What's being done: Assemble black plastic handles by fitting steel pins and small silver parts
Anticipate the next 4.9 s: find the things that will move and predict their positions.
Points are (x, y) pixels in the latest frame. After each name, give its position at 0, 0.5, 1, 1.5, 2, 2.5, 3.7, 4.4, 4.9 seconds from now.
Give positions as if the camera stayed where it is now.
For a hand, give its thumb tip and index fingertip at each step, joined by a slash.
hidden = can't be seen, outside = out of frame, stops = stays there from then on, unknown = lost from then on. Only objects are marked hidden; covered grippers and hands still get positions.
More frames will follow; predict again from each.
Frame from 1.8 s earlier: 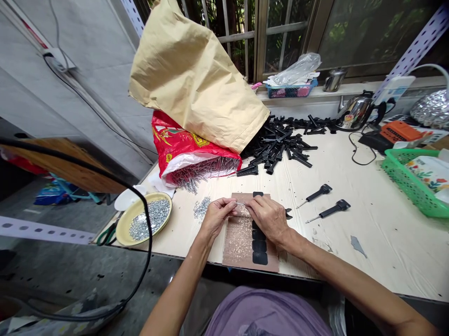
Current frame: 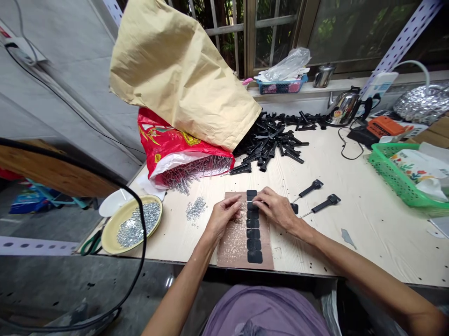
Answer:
black plastic handle with steel pin: (275, 205) (278, 206) (285, 200) (286, 208) (280, 212) (254, 218) (275, 219) stops
small silver washer: hidden hidden hidden hidden hidden (220, 213) (241, 208) stops
left hand: (241, 203)/(240, 196) (238, 200)/(234, 191) (230, 198)/(230, 193) (190, 219)/(191, 217) (193, 229)/(197, 225) (220, 213)/(220, 214) (240, 210)/(241, 206) stops
right hand: (256, 202)/(254, 202) (260, 209)/(259, 212) (270, 198)/(265, 197) (280, 209)/(274, 203) (274, 215)/(269, 210) (243, 218)/(236, 214) (255, 215)/(252, 213) (253, 213)/(251, 211) (252, 212)/(250, 212)

